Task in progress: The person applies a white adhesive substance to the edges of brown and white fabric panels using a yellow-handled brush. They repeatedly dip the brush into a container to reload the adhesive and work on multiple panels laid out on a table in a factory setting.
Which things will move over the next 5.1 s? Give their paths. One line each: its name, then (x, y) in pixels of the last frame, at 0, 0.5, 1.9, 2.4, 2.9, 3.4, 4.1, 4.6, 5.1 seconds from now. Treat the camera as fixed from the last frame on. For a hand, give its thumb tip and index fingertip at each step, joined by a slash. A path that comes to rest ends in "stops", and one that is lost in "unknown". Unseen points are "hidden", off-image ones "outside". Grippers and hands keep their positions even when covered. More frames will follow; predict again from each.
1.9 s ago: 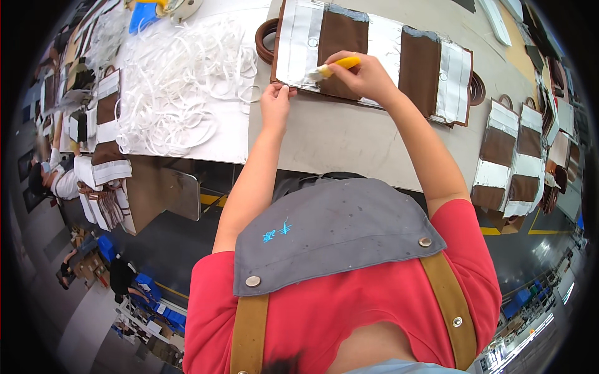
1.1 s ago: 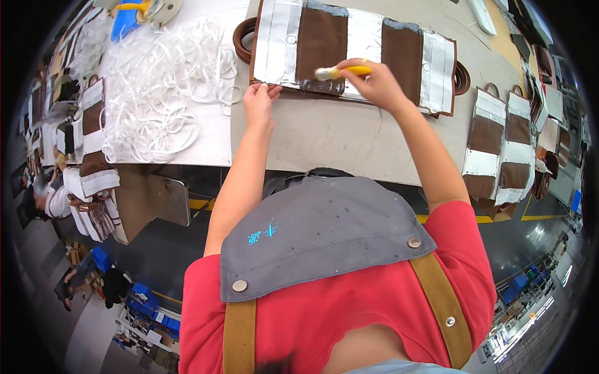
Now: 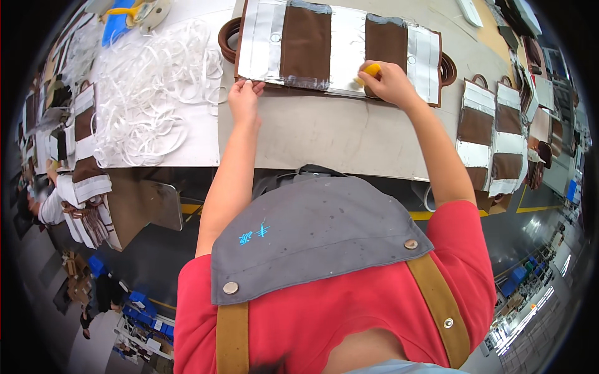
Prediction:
yellow-handled glue brush: (368, 74) (372, 74) (417, 101) (405, 111) (417, 118) (428, 120) (460, 133) (446, 116) (447, 118)
left hand: (248, 80)/(250, 79) (248, 79)/(249, 78) (233, 79)/(236, 79) (239, 83)/(242, 83) (236, 83)/(239, 83) (237, 81)/(240, 82) (347, 99)/(348, 99) (414, 110)/(411, 105) (413, 115)/(413, 109)
right hand: (359, 79)/(360, 77) (367, 79)/(366, 77) (417, 98)/(415, 97) (407, 113)/(409, 111) (414, 119)/(416, 115) (430, 120)/(429, 119) (440, 121)/(448, 120) (425, 104)/(436, 105) (425, 105)/(435, 108)

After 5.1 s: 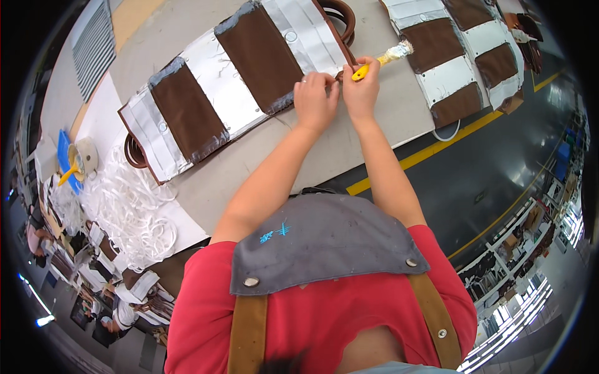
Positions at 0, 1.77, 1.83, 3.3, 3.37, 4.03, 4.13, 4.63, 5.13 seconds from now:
yellow-handled glue brush: (380, 62) (370, 79) (369, 79) (380, 95) (389, 99) (355, 88) (363, 95) (351, 84) (336, 90)
left hand: (338, 86)/(332, 81) (317, 86)/(332, 72) (317, 86)/(332, 72) (316, 90)/(330, 70) (316, 91)/(331, 71) (304, 96)/(313, 77) (303, 96)/(312, 77) (284, 102)/(289, 89) (239, 162)/(240, 163)
right hand: (345, 66)/(358, 60) (337, 72)/(350, 71) (337, 72)/(351, 70) (356, 82)/(366, 85) (363, 87)/(372, 88) (357, 94)/(358, 86) (362, 95)/(363, 88) (352, 90)/(352, 84) (331, 96)/(329, 92)

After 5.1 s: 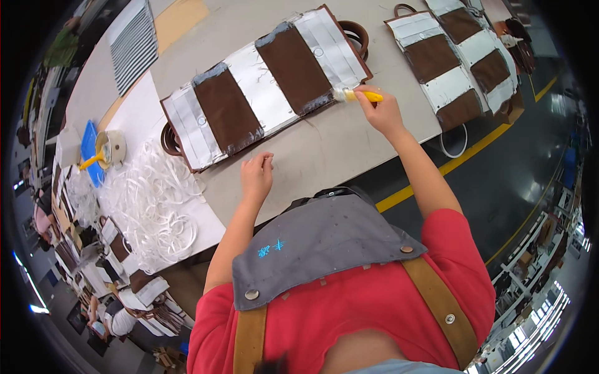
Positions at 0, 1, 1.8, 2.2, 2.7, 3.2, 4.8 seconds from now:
yellow-handled glue brush: (358, 95) (328, 78) (287, 119) (270, 129) (386, 40) (362, 38) (376, 31)
brown and white bag panel: (261, 89) (261, 89) (261, 89) (259, 85) (258, 88) (262, 86) (95, 171)
left hand: (271, 159)/(271, 161) (235, 165)/(225, 159) (207, 148)/(189, 146) (206, 149)/(187, 142) (195, 143)/(180, 138) (194, 132)/(194, 133) unknown
right hand: (354, 100)/(352, 97) (323, 81)/(323, 78) (293, 118)/(290, 113) (276, 131)/(278, 126) (361, 48)/(363, 39) (345, 55)/(346, 43) (361, 42)/(361, 33)

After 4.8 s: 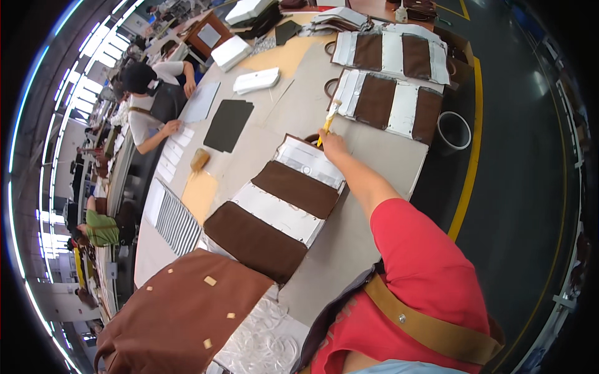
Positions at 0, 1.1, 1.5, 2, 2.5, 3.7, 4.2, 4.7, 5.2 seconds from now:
yellow-handled glue brush: (328, 123) (443, 79) (485, 79) (491, 101) (505, 127) (388, 80) (304, 159) (200, 261) (188, 291)
brown and white bag panel: (192, 313) (199, 221) (230, 107) outside (320, 24) (323, 19) (323, 19) hidden hidden
left hand: outside/(97, 369) (44, 219)/(60, 206) outside outside outside (371, 218)/(371, 230) (339, 294)/(341, 295) (362, 325)/(359, 325) (361, 341)/(359, 341)
right hand: (326, 140)/(322, 134) (433, 89)/(432, 78) (475, 83)/(475, 78) (484, 105)/(484, 101) (497, 131)/(497, 125) (384, 73)/(394, 79) (306, 147)/(305, 157) (194, 248)/(196, 253) (187, 295)/(188, 290)

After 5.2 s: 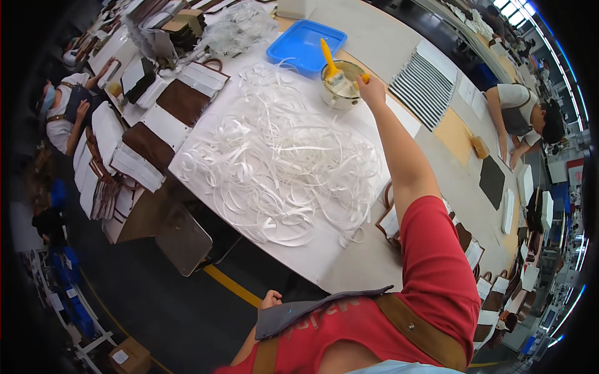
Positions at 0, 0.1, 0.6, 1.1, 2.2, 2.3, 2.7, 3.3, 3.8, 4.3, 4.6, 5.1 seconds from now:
yellow-handled glue brush: (360, 81) (356, 84) (387, 98) (376, 110) (489, 243) (488, 260) (487, 272) (473, 235) (462, 215) (463, 222) (453, 214) (463, 226)
brown and white bag panel: (440, 238) (440, 238) (440, 238) (440, 238) (440, 238) (440, 238) (442, 248) (432, 246) stops
left hand: (283, 302)/(280, 298) (280, 302)/(278, 298) (284, 285)/(284, 284) (287, 292)/(285, 290) (375, 267)/(369, 269) (402, 243)/(398, 238) (406, 210)/(409, 197) (408, 199)/(412, 190) (424, 198)/(422, 196) (424, 198)/(422, 197) (425, 198)/(423, 196) (417, 192)/(415, 186)
right hand: (357, 78)/(359, 80) (354, 78)/(358, 81) (397, 93)/(393, 93) (379, 109)/(376, 108) (500, 244)/(492, 243) (499, 260)/(492, 258) (488, 275)/(490, 267) (472, 236)/(476, 229) (464, 213)/(460, 211) (462, 220)/(461, 220) (456, 215)/(454, 213) (463, 224)/(463, 222)

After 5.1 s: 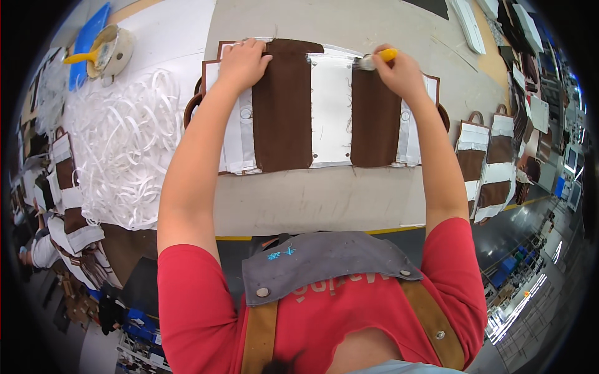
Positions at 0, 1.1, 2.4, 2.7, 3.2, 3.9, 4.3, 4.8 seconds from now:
yellow-handled glue brush: (376, 59) (325, 50) (292, 32) (247, 36) (220, 45) (246, 28) (229, 41) (214, 46)
left hand: (267, 56)/(260, 50) (217, 62)/(212, 62) (222, 58)/(219, 58) (217, 66)/(213, 61) (223, 64)/(226, 66) (219, 65)/(218, 61) (218, 62)/(223, 65) (223, 65)/(226, 65)
right hand: (371, 57)/(373, 54) (317, 49)/(320, 47) (284, 43)/(279, 32) (246, 58)/(234, 45) (234, 63)/(218, 63) (238, 54)/(229, 41) (234, 68)/(222, 59) (226, 67)/(214, 65)

